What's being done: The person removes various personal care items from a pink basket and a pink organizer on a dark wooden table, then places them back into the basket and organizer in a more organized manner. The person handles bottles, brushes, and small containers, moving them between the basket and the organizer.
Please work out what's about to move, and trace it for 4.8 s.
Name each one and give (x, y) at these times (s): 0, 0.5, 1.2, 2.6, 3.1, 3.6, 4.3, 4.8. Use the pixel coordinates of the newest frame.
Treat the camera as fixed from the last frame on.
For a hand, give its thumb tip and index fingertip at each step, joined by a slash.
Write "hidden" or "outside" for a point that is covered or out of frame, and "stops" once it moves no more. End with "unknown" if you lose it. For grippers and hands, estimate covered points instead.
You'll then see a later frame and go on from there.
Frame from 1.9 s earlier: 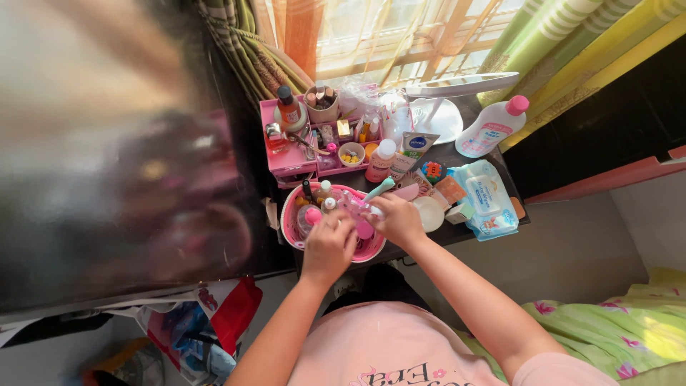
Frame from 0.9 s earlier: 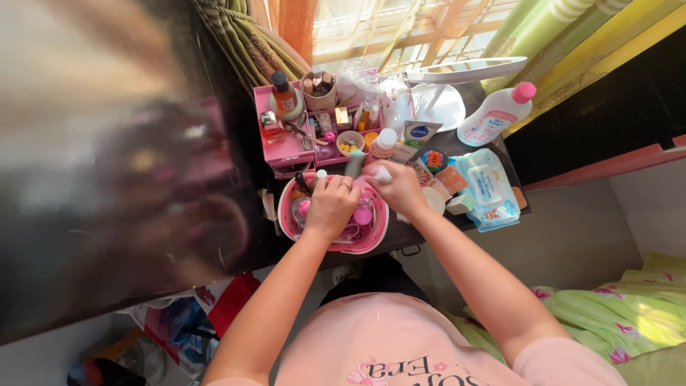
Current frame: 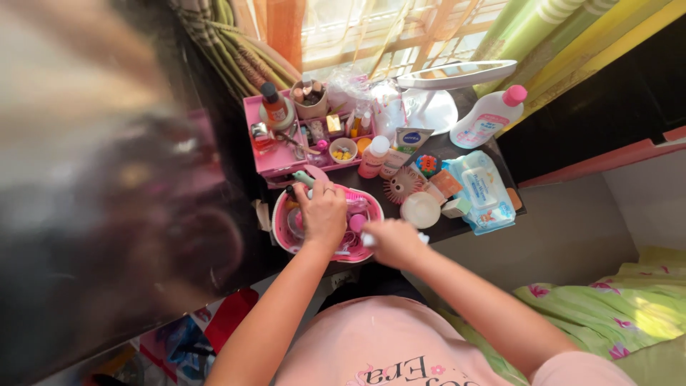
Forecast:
white wet wipe: (369, 239) (370, 229) (463, 227) (451, 236) (450, 227) (445, 224) (338, 221) (329, 227)
round white jar: (420, 209) (420, 209) (413, 212) (400, 232) (398, 222) (391, 217) stops
clear round bottle with pink cap: (297, 221) (297, 221) (297, 221) (297, 221) (297, 221) (297, 221) (308, 225) (294, 235)
left hand: (338, 202)/(337, 195) (349, 216)/(346, 192) (360, 249)/(348, 238) (364, 226)/(363, 228) (367, 243)/(367, 248) (376, 233)/(369, 223) (320, 237)/(282, 209) (310, 241)/(284, 219)
right hand: (371, 248)/(364, 232) (365, 237)/(363, 222) (419, 217)/(419, 203) (415, 251)/(392, 220) (407, 244)/(388, 210) (398, 239)/(385, 202) (333, 235)/(331, 205) (327, 242)/(319, 207)

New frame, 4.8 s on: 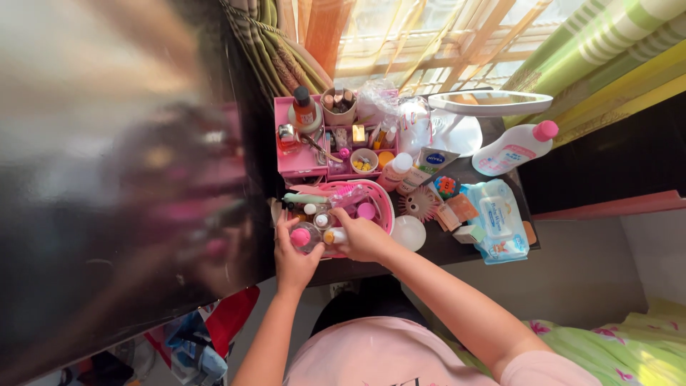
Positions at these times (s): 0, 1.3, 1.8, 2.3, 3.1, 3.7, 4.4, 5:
white wet wipe: (339, 235) (351, 236) (374, 130) hidden hidden (389, 134) (366, 217) (358, 226)
purple perfume bottle with gold cap: (359, 135) (359, 135) (359, 135) (356, 134) (352, 133) (361, 176) (359, 238) (345, 237)
left hand: (319, 245)/(296, 221) (341, 239)/(339, 235) (335, 245)/(333, 229) (334, 246)/(333, 229) (333, 244)/(333, 231) (335, 246)/(333, 232) (334, 246)/(332, 233) (331, 251)/(331, 228)
right hand: (335, 249)/(331, 214) (350, 251)/(341, 225) (376, 144)/(375, 121) (359, 138)/(356, 131) (364, 131)/(364, 119) (375, 158)/(382, 140) (352, 238)/(372, 213) (349, 233)/(356, 225)

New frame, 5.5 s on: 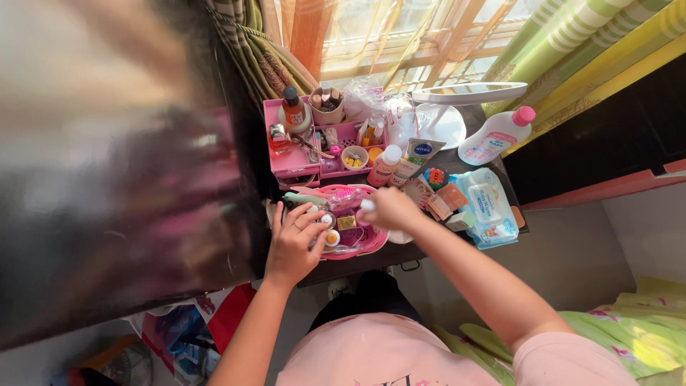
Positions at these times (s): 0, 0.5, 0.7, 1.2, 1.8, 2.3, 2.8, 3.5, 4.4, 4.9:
white wet wipe: (367, 206) (333, 160) (327, 161) (342, 149) (384, 213) (381, 212) (363, 195) (366, 198) (372, 197) (365, 192)
mint-handled brush: (304, 198) (304, 198) (304, 198) (304, 198) (304, 198) (304, 198) (316, 184) (310, 190) (365, 184) (329, 177)
pale pink comb: (309, 192) (309, 192) (309, 192) (309, 192) (309, 192) (309, 192) (323, 177) (317, 184) hidden hidden
left hand: (326, 231)/(325, 229) (313, 238)/(314, 227) (311, 242)/(312, 228) (303, 237)/(296, 218) (286, 203)/(284, 200) (298, 202)/(292, 189) (304, 193)/(298, 177) (302, 194)/(287, 177) (367, 192)/(373, 175) (339, 184)/(334, 157)
right hand: (362, 219)/(369, 213) (337, 169)/(333, 158) (331, 168)/(323, 157) (334, 163)/(337, 150) (387, 224)/(396, 208) (382, 221)/(389, 204) (362, 203)/(356, 189) (358, 208)/(358, 185) (366, 202)/(366, 187) (357, 200)/(357, 189)

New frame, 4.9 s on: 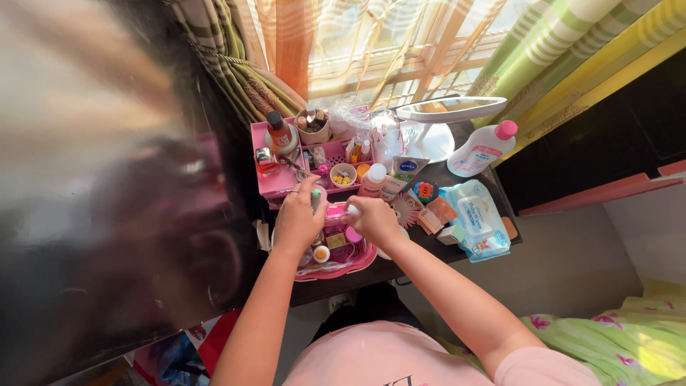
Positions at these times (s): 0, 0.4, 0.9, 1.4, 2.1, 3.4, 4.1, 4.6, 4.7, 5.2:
white wet wipe: (353, 210) (346, 212) (347, 211) (357, 223) (376, 219) (360, 176) (289, 171) (279, 174) (280, 186) (300, 201)
mint-handled brush: (315, 198) (305, 203) (303, 201) (302, 197) (308, 198) hidden hidden (285, 209) hidden hidden
pale pink comb: hidden hidden hidden (295, 199) hidden hidden hidden (309, 204) (309, 204) hidden
left hand: (325, 205)/(319, 178) (318, 207)/(304, 178) (313, 206)/(302, 182) (305, 195)/(282, 191) (312, 186)/(301, 188) (358, 185)/(339, 150) (277, 177)/(284, 170) (244, 179)/(253, 175) (242, 183)/(250, 177) (261, 181)/(271, 178)
right hand: (345, 219)/(345, 208) (336, 222)/(342, 203) (344, 220)/(341, 207) (349, 235)/(352, 208) (373, 229)/(370, 214) (358, 152)/(341, 156) (349, 161)/(352, 156) (362, 175)/(367, 175) (357, 181)/(363, 182) (363, 180)/(363, 178)

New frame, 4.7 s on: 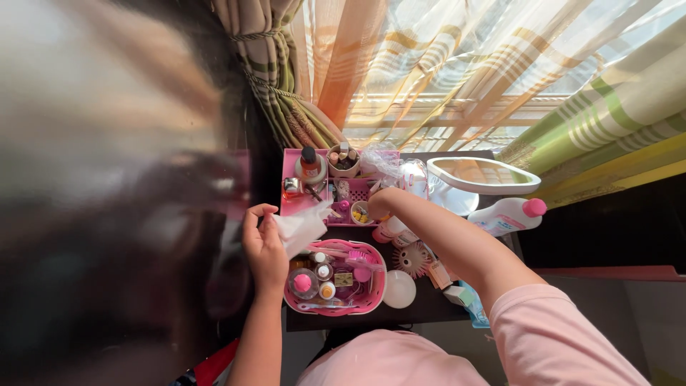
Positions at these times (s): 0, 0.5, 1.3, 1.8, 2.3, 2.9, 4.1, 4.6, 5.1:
white wet wipe: (302, 227) (318, 248) (307, 249) (305, 252) (305, 258) (304, 261) (305, 271) (308, 274) (300, 272)
small jar with orange lid: hidden hidden hidden hidden hidden (381, 224) (365, 272) (361, 289) (363, 288)
left hand: (268, 218)/(276, 214) (285, 221)/(295, 221) (272, 230)/(281, 227) (270, 233)/(279, 231) (269, 237)/(278, 234) (269, 237)/(277, 236) (278, 231)/(286, 226) (282, 236)/(291, 231) (270, 235)/(279, 227)
right hand: (375, 217)/(381, 218) (381, 216)/(381, 214) (382, 214)/(383, 212) (379, 225)/(383, 218) (372, 237)/(384, 230) (368, 225)/(386, 226) (381, 309)/(367, 290) (367, 322)/(364, 305) (364, 253)/(362, 252)

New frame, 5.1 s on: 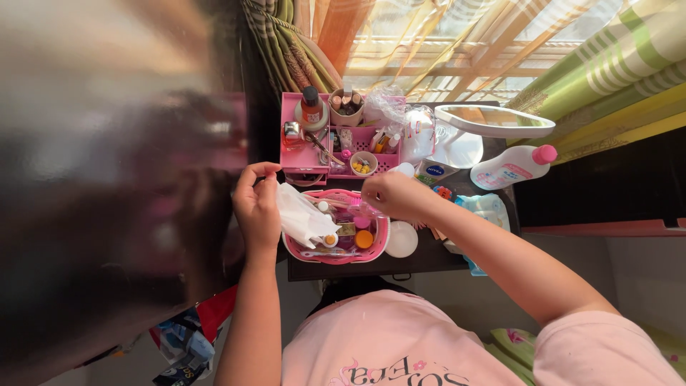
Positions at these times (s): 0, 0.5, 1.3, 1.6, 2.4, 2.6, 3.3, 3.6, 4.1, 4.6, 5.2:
white wet wipe: (304, 218) (300, 199) (301, 233) (304, 240) (304, 231) (301, 233) (321, 224) (312, 231) (308, 239) (300, 238) (304, 232)
mint-handled brush: hidden hidden (316, 185) (333, 182) (312, 187) (305, 187) (331, 187) (349, 178) (350, 190) (340, 176) (347, 182)
pale pink comb: (330, 200) hidden hidden (316, 201) (332, 192) (326, 193) (329, 195) (331, 196) (334, 198) (322, 188) (334, 186)
left hand: (272, 179)/(281, 170) (266, 160)/(278, 157) (280, 172)/(282, 172) (295, 193)/(294, 193) (299, 192)/(300, 189) (296, 197)/(293, 195) (310, 193)/(314, 188) (296, 192)/(294, 193) (301, 208)/(305, 198) (315, 202)/(319, 193) (326, 189)/(328, 171)
right hand: (368, 202)/(366, 201) (308, 200)/(303, 193) (320, 189)/(310, 180) (336, 186)/(326, 172) (337, 198)/(324, 175) (329, 202)/(317, 186) (325, 201)/(325, 190) (336, 193)/(335, 183) (347, 199)/(335, 184) (329, 193)/(323, 167) (335, 188)/(336, 181)

